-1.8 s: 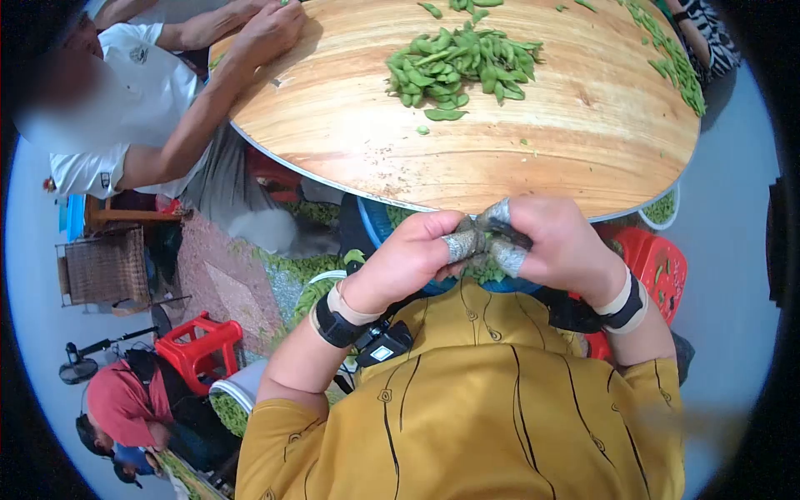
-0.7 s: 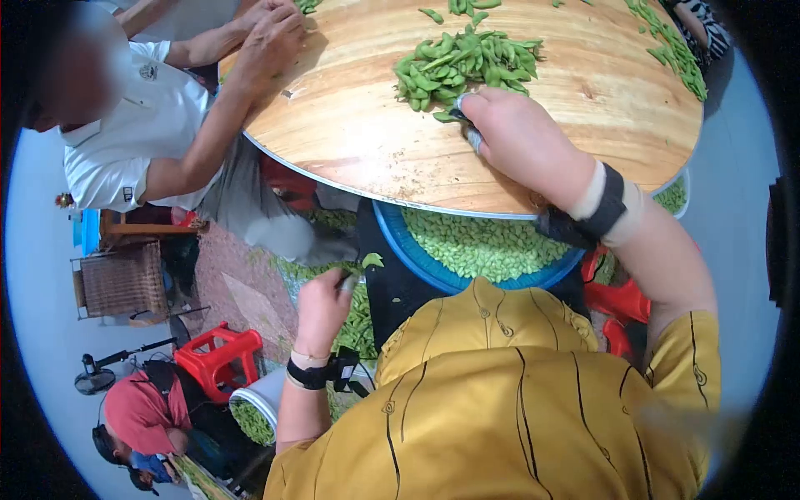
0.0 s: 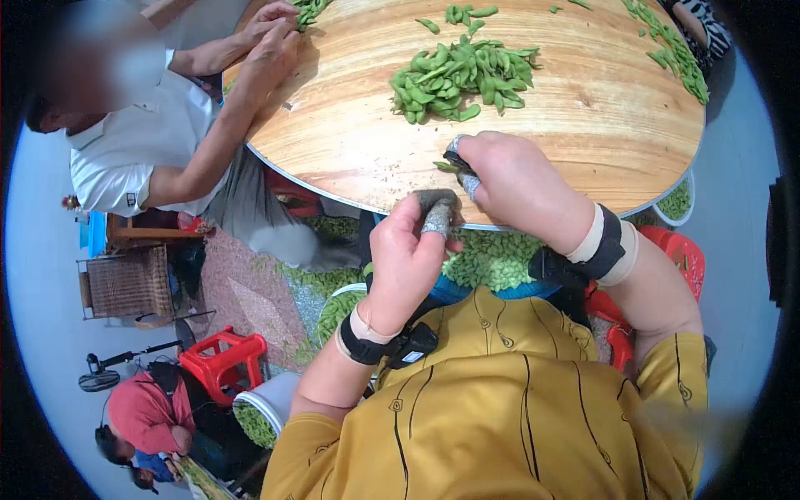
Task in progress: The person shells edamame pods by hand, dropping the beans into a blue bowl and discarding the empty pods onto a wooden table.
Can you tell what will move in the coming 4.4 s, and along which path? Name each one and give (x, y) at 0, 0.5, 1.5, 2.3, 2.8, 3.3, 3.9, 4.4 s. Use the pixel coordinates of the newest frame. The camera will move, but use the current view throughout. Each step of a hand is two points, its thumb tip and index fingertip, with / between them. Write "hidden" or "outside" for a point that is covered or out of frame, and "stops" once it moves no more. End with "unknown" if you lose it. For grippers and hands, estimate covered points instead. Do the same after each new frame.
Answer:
small black shelling knife: (458, 161) (523, 199) (522, 222) (529, 216) (542, 237) (523, 252) (518, 254) (490, 127)
green edamame pod: (448, 166) (452, 188) (494, 224) (500, 212) (503, 233) (488, 231) (429, 246) hidden
green edamame pod: (469, 112) (469, 112) (469, 112) (469, 112) (469, 112) (469, 112) (469, 112) (475, 142)
left hand: (437, 215)/(451, 202) (453, 204)/(470, 196) (495, 238)/(494, 237) (474, 236)/(483, 217) (489, 251)/(504, 257) (464, 250)/(481, 217) (415, 260)/(424, 241) (418, 260)/(414, 236)
right hand: (477, 178)/(471, 162) (514, 213)/(500, 187) (522, 234)/(495, 222) (535, 237)/(507, 223) (520, 251)/(512, 228) (518, 255)/(518, 236) (510, 269)/(512, 253) (488, 144)/(489, 129)

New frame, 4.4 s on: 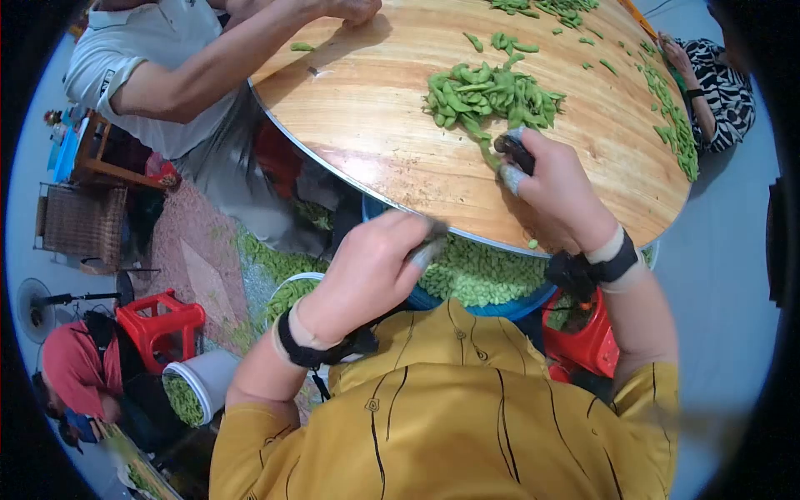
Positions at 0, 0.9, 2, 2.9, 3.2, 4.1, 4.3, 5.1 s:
small black shelling knife: (516, 151) (547, 244) (541, 243) (501, 142) (521, 169) (534, 235) (535, 243) (467, 135)
green edamame pod: (492, 161) (507, 225) (511, 252) hidden hidden hidden hidden hidden
green edamame pod: (484, 145) (496, 163) (496, 163) (489, 158) (493, 196) (516, 233) (521, 236) (359, 258)
green edamame pod: (472, 127) (472, 127) (472, 127) (472, 127) (472, 127) (472, 127) (472, 127) (467, 148)
left hand: (427, 256)/(431, 232) (501, 237)/(511, 234) (497, 242)/(512, 254) (351, 301)/(341, 286) (454, 256)/(450, 249) (494, 241)/(500, 251) (493, 231)/(514, 246) (359, 278)/(341, 271)
right hand: (511, 166)/(515, 153) (546, 259)/(535, 228) (531, 267)/(518, 246) (497, 155)/(508, 150) (499, 197)/(505, 182) (532, 249)/(507, 228) (523, 258)/(507, 230) (477, 151)/(482, 146)

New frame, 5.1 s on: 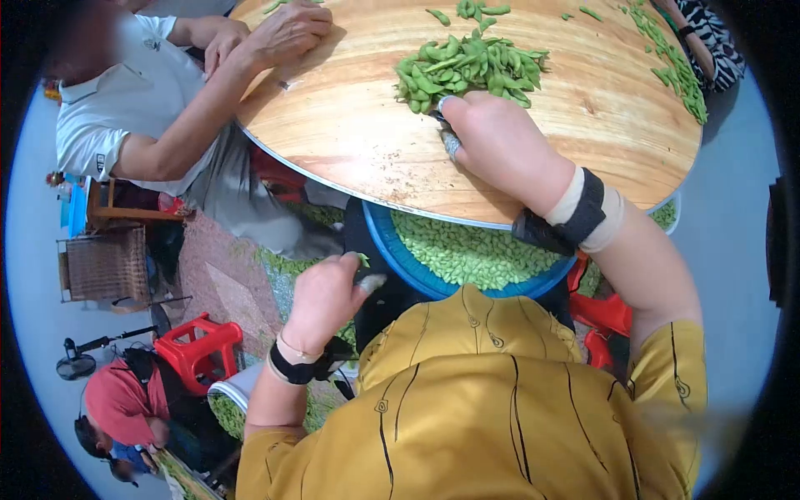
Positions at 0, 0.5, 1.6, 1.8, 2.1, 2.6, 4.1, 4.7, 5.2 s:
small black shelling knife: (441, 117) (538, 188) (533, 207) (531, 203) (546, 219) (539, 212) (554, 103) (557, 197) (558, 215)
green edamame pod: (444, 131) (494, 204) (498, 199) (500, 199) (507, 210) (507, 231) hidden hidden hidden
green edamame pod: hidden hidden hidden hidden hidden hidden (537, 110) (504, 176) (522, 206)
left hand: (364, 280)/(346, 275) (475, 196)/(490, 228) (482, 223)/(498, 213) (483, 220)/(494, 216) (490, 207)/(520, 224) (482, 215)/(497, 239) (428, 250)/(437, 249) (493, 201)/(510, 187) (486, 233)/(494, 221)
right hand: (455, 132)/(460, 125) (515, 203)/(507, 180) (542, 233)/(506, 198) (536, 223)/(503, 197) (530, 226)/(506, 192) (518, 239)/(515, 217) (549, 116)/(556, 106) (548, 216)/(534, 174) (552, 222)/(522, 184)

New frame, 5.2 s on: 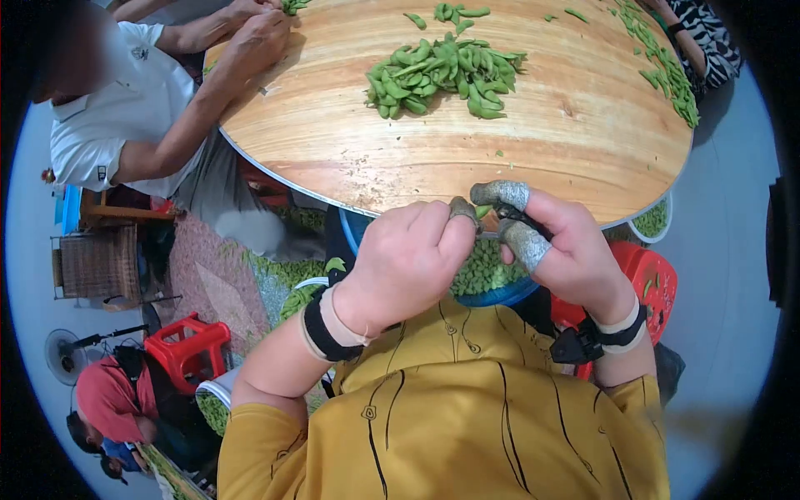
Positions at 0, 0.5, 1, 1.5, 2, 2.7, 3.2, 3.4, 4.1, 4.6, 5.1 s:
small black shelling knife: (520, 220) (506, 220) (498, 219) (471, 209) (519, 110) (529, 196) (513, 212) (514, 218) (511, 232) (503, 251) (507, 268)
green edamame pod: (482, 211) (476, 212) (459, 232) (389, 285) hidden hidden hidden hidden hidden hidden hidden
green edamame pod: (489, 114) (489, 114) (489, 114) (489, 114) (501, 127) (494, 182) (491, 210) (485, 204) (477, 246) (478, 252) (457, 273)
left hand: (446, 238)/(452, 227) (449, 210)/(477, 224) (429, 224)/(457, 240) (377, 290)/(358, 289) (421, 244)/(423, 220) (477, 213)/(483, 210) (478, 235)/(481, 235) (455, 227)/(465, 209) (462, 260)/(474, 263) (456, 267)/(453, 263) (434, 295)/(436, 294)
right hand: (514, 227)/(482, 188) (492, 232)/(474, 192) (473, 248)/(461, 225) (470, 223)/(481, 211) (504, 118)/(522, 111) (522, 214)/(500, 176) (512, 231)/(486, 205) (509, 237)/(482, 199) (495, 252)/(501, 228) (487, 260)/(502, 245) (485, 292)/(481, 275)

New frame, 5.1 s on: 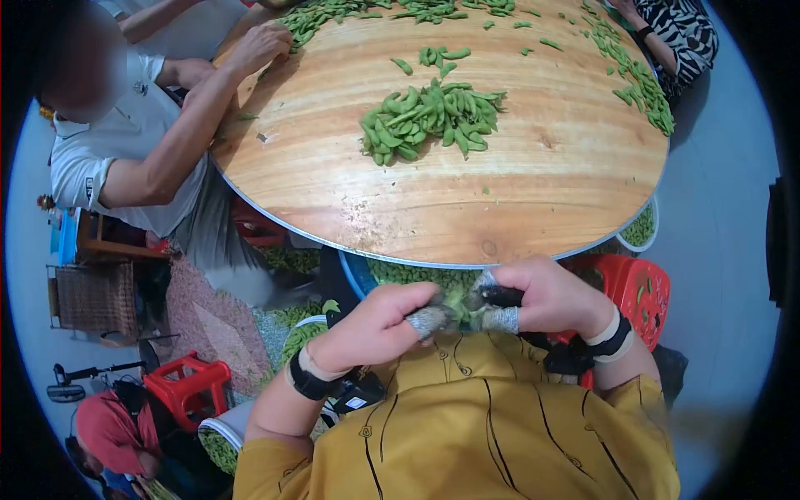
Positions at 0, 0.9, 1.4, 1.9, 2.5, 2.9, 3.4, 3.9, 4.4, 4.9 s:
small black shelling knife: (499, 295) (540, 235) (536, 272) (526, 293) (499, 286) (503, 296) (506, 272) (499, 112) (516, 168) (519, 241)
green edamame pod: hidden (505, 247) (505, 300) (499, 282) (475, 277) (480, 307) (416, 320) hidden hidden hidden
green edamame pod: hidden (499, 130) (499, 130) (499, 130) (499, 130) (499, 130) (499, 130) (494, 157) (487, 190) (483, 261)
left hand: (436, 325)/(438, 324) (473, 309)/(470, 278) (501, 312)/(515, 296) (486, 305)/(492, 293) (451, 279)/(469, 278) (457, 298)/(470, 304) (414, 306)/(419, 320) (314, 336)/(302, 330) (437, 285)/(439, 261) (453, 233)/(481, 260)
right hand: (481, 318)/(476, 304) (523, 263)/(524, 246) (516, 297)/(507, 289) (530, 315)/(506, 294) (491, 300)/(472, 280) (482, 321)/(473, 294) (503, 285)/(506, 272) (496, 127)/(506, 123) (492, 189)/(495, 187) (490, 261)/(480, 252)

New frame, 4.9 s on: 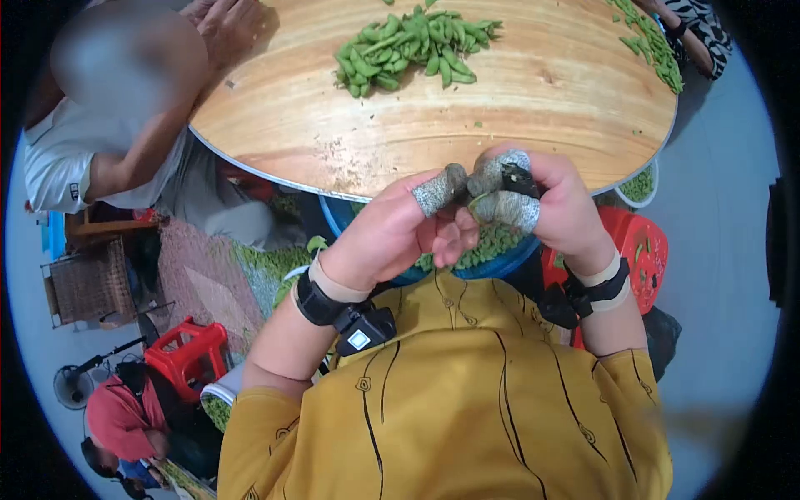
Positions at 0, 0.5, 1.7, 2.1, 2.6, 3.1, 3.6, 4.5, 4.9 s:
small black shelling knife: (520, 180) (494, 183) (521, 154) (517, 161) (512, 188) (510, 201) (491, 223) (465, 231) (488, 254)
green edamame pod: (476, 203) (442, 199) (455, 115) (476, 145) (487, 192) (478, 209) (471, 238) (453, 244) (450, 228)
left hand: (440, 168)/(475, 201) (424, 200)/(443, 207) (462, 142)/(477, 133) (471, 178)/(486, 170) (473, 212)/(483, 215) (467, 209)/(479, 217) (446, 264)/(472, 259) (446, 266)/(463, 261) (436, 235)/(448, 224)
right hand: (485, 203)/(473, 191) (463, 204)/(453, 174) (503, 167)/(494, 141) (511, 178)/(486, 137) (514, 205)/(477, 187) (512, 215)/(482, 191) (482, 248)/(491, 219) (467, 255)/(476, 234) (499, 263)/(493, 251)

